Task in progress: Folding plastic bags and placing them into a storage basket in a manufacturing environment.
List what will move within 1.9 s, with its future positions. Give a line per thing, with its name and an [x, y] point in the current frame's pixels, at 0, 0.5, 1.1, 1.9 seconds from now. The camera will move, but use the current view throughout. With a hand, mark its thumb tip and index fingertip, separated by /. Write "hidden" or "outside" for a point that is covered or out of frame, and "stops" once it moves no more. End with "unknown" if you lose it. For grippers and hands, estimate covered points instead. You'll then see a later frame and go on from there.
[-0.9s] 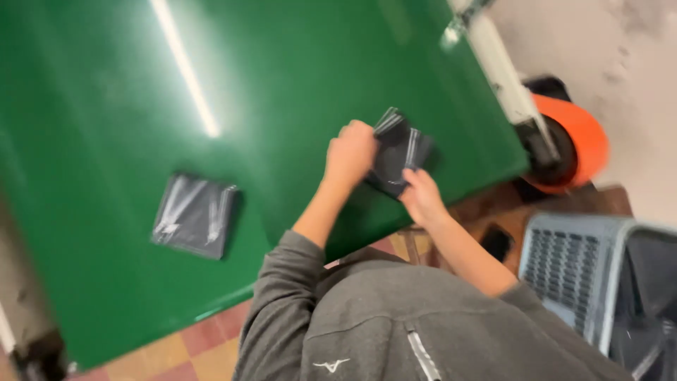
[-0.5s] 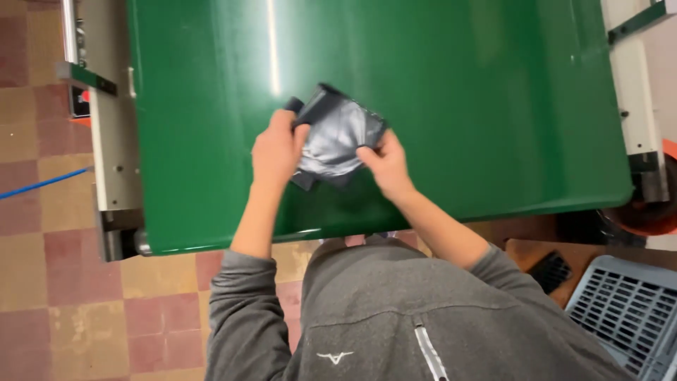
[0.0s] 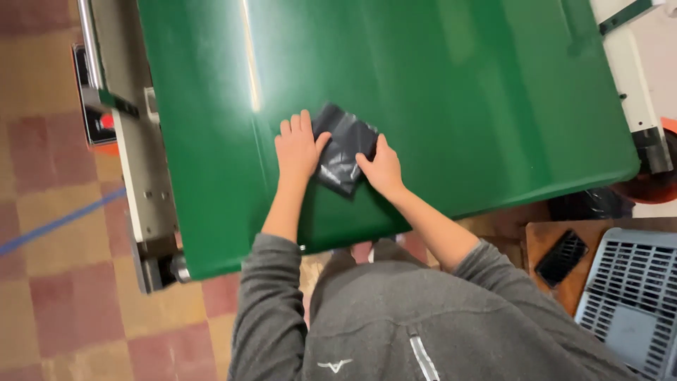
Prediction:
folded black plastic bag: [344, 146] [389, 186] [619, 318] outside
left hand: [328, 136]/[305, 120] [388, 180]/[393, 166] [639, 311]/[674, 301] [638, 314]/[665, 305]
right hand: [357, 157]/[372, 146] [403, 191]/[420, 148] [672, 358]/[676, 356] outside

